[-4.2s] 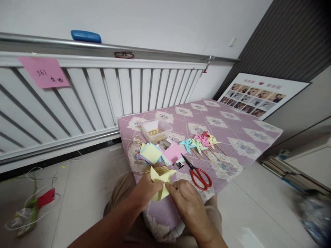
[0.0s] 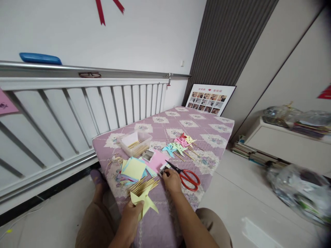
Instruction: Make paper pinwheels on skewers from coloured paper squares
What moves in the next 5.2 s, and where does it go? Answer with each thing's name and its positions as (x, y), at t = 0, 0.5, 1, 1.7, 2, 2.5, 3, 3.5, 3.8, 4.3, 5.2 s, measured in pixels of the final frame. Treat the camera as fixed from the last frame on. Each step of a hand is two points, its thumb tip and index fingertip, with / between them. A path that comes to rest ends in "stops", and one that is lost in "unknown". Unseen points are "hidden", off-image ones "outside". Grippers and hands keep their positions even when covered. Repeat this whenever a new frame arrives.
yellow paper pinwheel: (144, 200) (143, 201) (143, 201) (142, 201) (141, 201) (140, 199) (141, 200) (142, 201) (144, 202) (150, 211) (149, 220)
left hand: (146, 199)/(145, 198) (145, 200)/(145, 197) (144, 200)/(144, 197) (143, 200)/(143, 197) (143, 200)/(142, 197) (142, 200)/(142, 197) (143, 200)/(143, 197) (143, 201)/(144, 196) (145, 202)/(146, 199) (152, 211)/(154, 206) (152, 220)/(155, 214)
right hand: (164, 171)/(165, 170) (164, 170)/(167, 167) (169, 176)/(170, 173) (162, 197)/(160, 195) (158, 201)/(156, 197) (163, 198)/(160, 198) (161, 200)/(158, 202) (160, 201)/(159, 206) (160, 202)/(159, 206) (154, 217)/(152, 219) (155, 224)/(154, 229)

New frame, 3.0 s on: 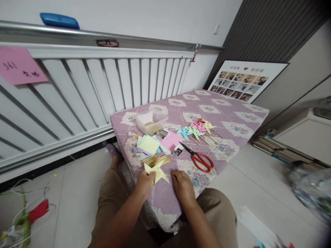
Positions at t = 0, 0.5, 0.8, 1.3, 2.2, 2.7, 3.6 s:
yellow paper pinwheel: (156, 172) (157, 172) (159, 174) (165, 181) (165, 186) (166, 187) (167, 190)
left hand: (158, 172)/(157, 169) (158, 173)/(159, 169) (160, 173)/(161, 172) (167, 181)/(168, 177) (168, 187)/(170, 183) (169, 190)/(171, 186) (164, 191)/(166, 191)
right hand: (174, 175)/(171, 176) (174, 175)/(172, 179) (176, 176)/(174, 179) (170, 185)/(167, 187) (172, 190)/(171, 194) (172, 191)/(175, 195) (172, 193)/(167, 190)

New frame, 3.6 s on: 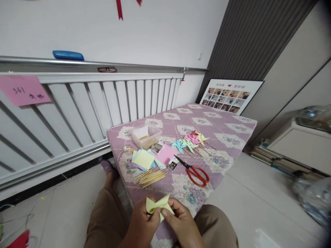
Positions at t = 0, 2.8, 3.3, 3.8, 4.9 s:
yellow paper pinwheel: (159, 207) hidden hidden (156, 213) (130, 198)

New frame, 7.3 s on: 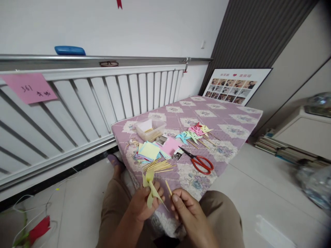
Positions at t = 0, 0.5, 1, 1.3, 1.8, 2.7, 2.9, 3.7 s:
yellow paper pinwheel: (152, 189) (155, 194) (154, 196) (154, 196) (153, 198) (149, 202) stops
wooden skewer: (172, 196) (167, 200) (163, 202) (163, 202) (162, 204) (159, 206) stops
left hand: (151, 186)/(151, 187) (153, 187)/(155, 191) (152, 190)/(152, 196) (152, 191)/(153, 196) (154, 195)/(149, 196) (151, 193)/(147, 199) stops
right hand: (172, 192)/(172, 205) (165, 200)/(169, 209) (163, 203)/(167, 210) (162, 203)/(166, 211) (160, 207)/(165, 214) (158, 206)/(163, 214) stops

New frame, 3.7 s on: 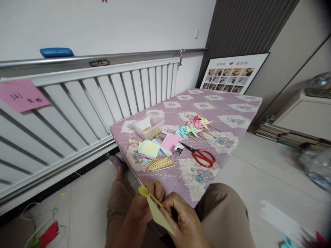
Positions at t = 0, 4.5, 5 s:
yellow paper pinwheel: (151, 202) (192, 134) (190, 132)
wooden skewer: (161, 205) (199, 141) (199, 141)
right hand: (162, 206)/(166, 215) (205, 142)/(205, 143) (178, 165)/(176, 165)

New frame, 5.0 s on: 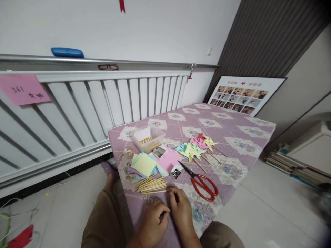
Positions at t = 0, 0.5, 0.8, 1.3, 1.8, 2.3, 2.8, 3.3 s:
yellow paper square: (144, 165) (144, 165) (146, 164) (147, 165) (144, 161) (154, 191) (158, 202) (162, 197)
left hand: (163, 214)/(169, 215) (132, 168)/(136, 167) (141, 164)/(138, 159) (144, 168)/(139, 159) (137, 159)/(137, 160) (148, 190)/(150, 185) (154, 201)/(154, 195) unknown
right hand: (171, 191)/(168, 190) (166, 192)/(164, 193) (166, 192)/(165, 194) (166, 192)/(165, 194) (166, 192)/(165, 195) (171, 191)/(168, 189) (165, 203)/(162, 196) (166, 201)/(165, 196)

